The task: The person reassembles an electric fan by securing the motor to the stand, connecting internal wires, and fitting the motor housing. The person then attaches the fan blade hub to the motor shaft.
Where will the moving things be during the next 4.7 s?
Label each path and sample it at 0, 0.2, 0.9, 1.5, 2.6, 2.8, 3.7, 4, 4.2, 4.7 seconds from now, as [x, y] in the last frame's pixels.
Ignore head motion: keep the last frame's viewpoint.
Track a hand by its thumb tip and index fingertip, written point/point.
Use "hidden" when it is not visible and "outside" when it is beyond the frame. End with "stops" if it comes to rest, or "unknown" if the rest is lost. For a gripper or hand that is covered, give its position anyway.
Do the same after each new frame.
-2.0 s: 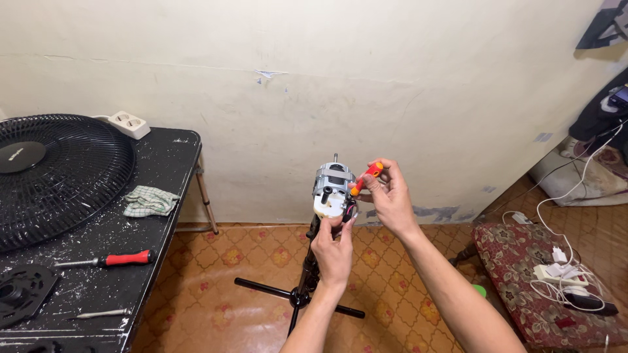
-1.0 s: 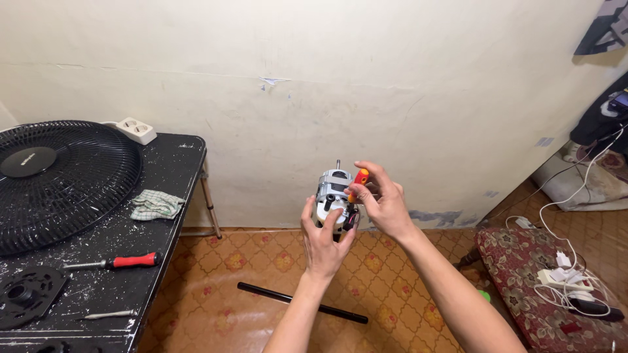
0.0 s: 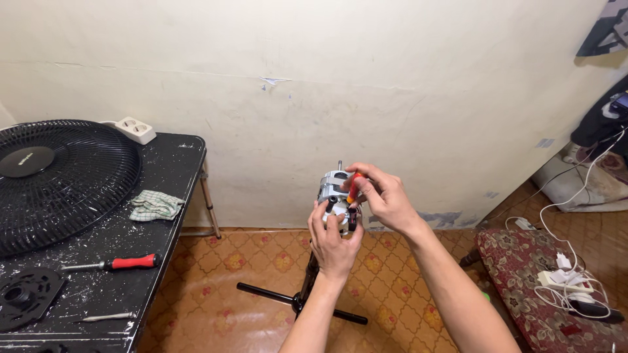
left hand: [358, 221]/[341, 215] [361, 222]/[341, 212] [357, 216]/[349, 214] [354, 215]/[347, 213] [353, 217]/[348, 214] [353, 217]/[347, 214] [355, 228]/[346, 214] [356, 230]/[345, 214] stops
right hand: [359, 179]/[349, 170] [359, 182]/[352, 172] [361, 183]/[356, 171] [364, 187]/[355, 165] [361, 182]/[352, 171] [354, 188]/[352, 175] [360, 186]/[349, 180] [357, 181]/[361, 179] [369, 179]/[358, 180] [353, 177]/[344, 169]

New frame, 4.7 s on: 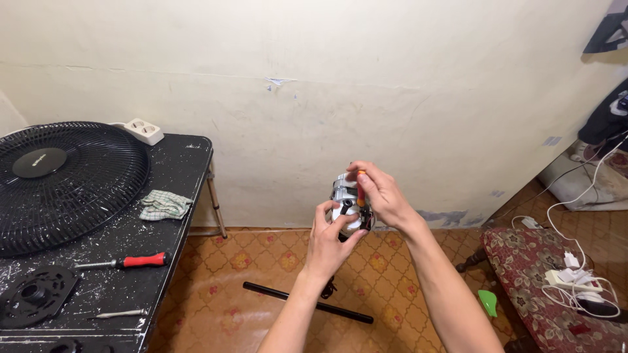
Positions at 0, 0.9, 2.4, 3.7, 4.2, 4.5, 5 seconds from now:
small red and yellow screwdriver: [361, 195] [371, 195] [372, 194] [369, 202] [371, 206] [374, 204] [376, 192]
fan stand with silver motor: [347, 198] [353, 199] [358, 205] stops
left hand: [364, 233]/[355, 217] [366, 239]/[353, 185] [371, 213]/[374, 206] [365, 224]/[367, 207] [364, 246]/[363, 212] [365, 243]/[359, 198] [372, 239]/[358, 202]
right hand: [360, 177]/[351, 169] [375, 192]/[366, 176] [379, 198]/[385, 185] [373, 195]/[363, 185] [368, 183]/[360, 191] [376, 189]/[365, 186] [370, 176]/[363, 182]

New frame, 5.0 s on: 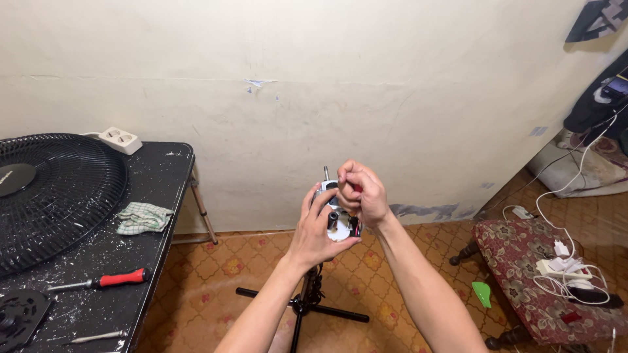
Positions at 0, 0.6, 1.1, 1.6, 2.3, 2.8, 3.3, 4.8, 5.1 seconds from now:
small red and yellow screwdriver: [356, 192] [357, 195] [358, 198] [352, 200] [377, 209] [392, 215] hidden [295, 239] [258, 245]
left hand: [356, 240]/[339, 203] [351, 238]/[340, 207] [359, 238]/[342, 201] [355, 237]/[337, 200] [353, 237]/[343, 205] [351, 234]/[323, 196] [348, 218]/[309, 192] [288, 256]/[277, 238] [256, 265]/[251, 243]
right hand: [350, 176]/[343, 183] [356, 174]/[350, 180] [355, 184]/[347, 189] [348, 173]/[340, 188] [367, 176]/[361, 195] [381, 177]/[387, 198] [363, 214]/[356, 233] [290, 231]/[290, 226] [253, 242]/[247, 229]

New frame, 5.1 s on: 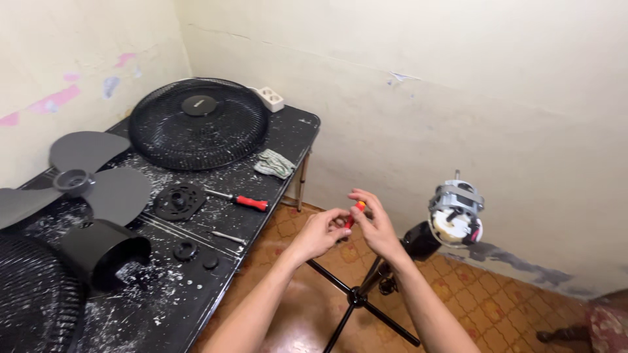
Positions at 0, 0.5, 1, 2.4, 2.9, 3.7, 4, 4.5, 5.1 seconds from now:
small red and yellow screwdriver: [354, 215] [243, 215] [240, 221] [226, 223] stops
black plastic motor housing: [106, 254] [106, 254] [106, 254] [106, 254] [95, 256] [262, 193] [372, 212] [430, 247] [420, 217]
left hand: [348, 230]/[350, 211] [234, 217]/[236, 212] [231, 226]/[236, 216] [130, 263]/[84, 228] [81, 282]/[57, 246] [225, 214]/[222, 168] [336, 227]/[344, 179] [406, 287]/[404, 206] [401, 253]/[381, 194]
right hand: [354, 210]/[351, 197] [363, 217]/[359, 206] [364, 227]/[360, 218] [362, 244]/[359, 239] [363, 247]/[359, 243] [382, 256]/[379, 239] [393, 269]/[423, 219] [460, 258]/[459, 230] [416, 263]/[454, 223]

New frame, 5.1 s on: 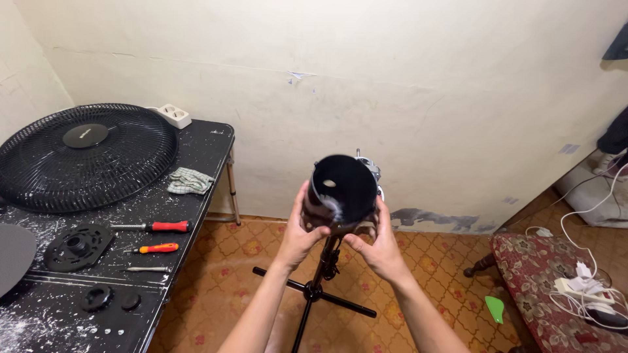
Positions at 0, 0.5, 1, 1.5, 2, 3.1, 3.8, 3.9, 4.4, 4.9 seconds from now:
black plastic motor housing: [341, 194] [362, 195] [406, 191] [442, 221] [436, 228] [420, 235] [406, 209] [400, 207] [397, 202] [396, 192]
fan stand with silver motor: [369, 171] [369, 171] [369, 171] [359, 188] [349, 172] [347, 189] [347, 189] [345, 189] [357, 187] [354, 188]
left hand: [329, 230]/[305, 182] [340, 242]/[316, 205] [330, 231]/[323, 202] [355, 233]/[348, 203] [359, 207]/[336, 201] [394, 246]/[388, 235] [341, 217]/[308, 197] [343, 214]/[305, 178] [360, 206]/[340, 169] [359, 204]/[340, 169]
right hand: [345, 236]/[372, 192] [399, 210]/[366, 190] [436, 207]/[404, 171] [460, 223]/[420, 207] [455, 220]/[418, 209] [421, 225]/[402, 221] [442, 214]/[420, 200] [433, 213]/[412, 199] [424, 213]/[406, 198] [421, 199]/[416, 173]

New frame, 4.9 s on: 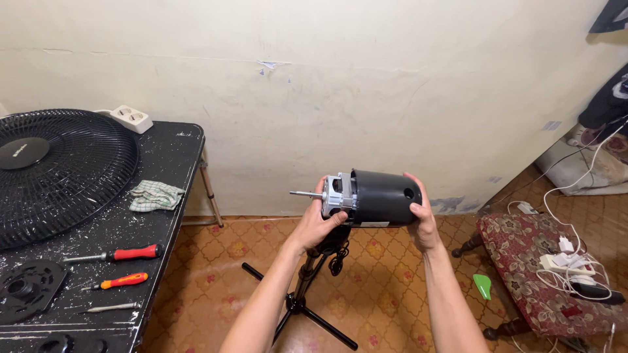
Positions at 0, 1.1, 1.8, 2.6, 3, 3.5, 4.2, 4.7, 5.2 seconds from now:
black plastic motor housing: [385, 198] [373, 195] [371, 188] [335, 166] [337, 176] [332, 176] [320, 177] [318, 179] [314, 173]
fan stand with silver motor: [339, 197] [338, 198] [338, 199] [348, 196] [349, 205] [348, 202] [344, 201] [342, 206] [340, 199]
left hand: [346, 215]/[323, 174] [336, 203]/[324, 172] [347, 234]/[335, 212] [322, 234]/[320, 214] [310, 157]/[285, 145] [316, 154]/[309, 155] [304, 154]/[296, 161] [299, 157]/[301, 155] [289, 150]/[305, 151]
right hand: [413, 207]/[405, 174] [399, 193]/[393, 170] [350, 234]/[371, 204] [336, 225]/[332, 211] [320, 228]/[325, 217] [333, 227]/[337, 205] [333, 222]/[346, 198] [324, 226]/[350, 199] [328, 224]/[354, 196]

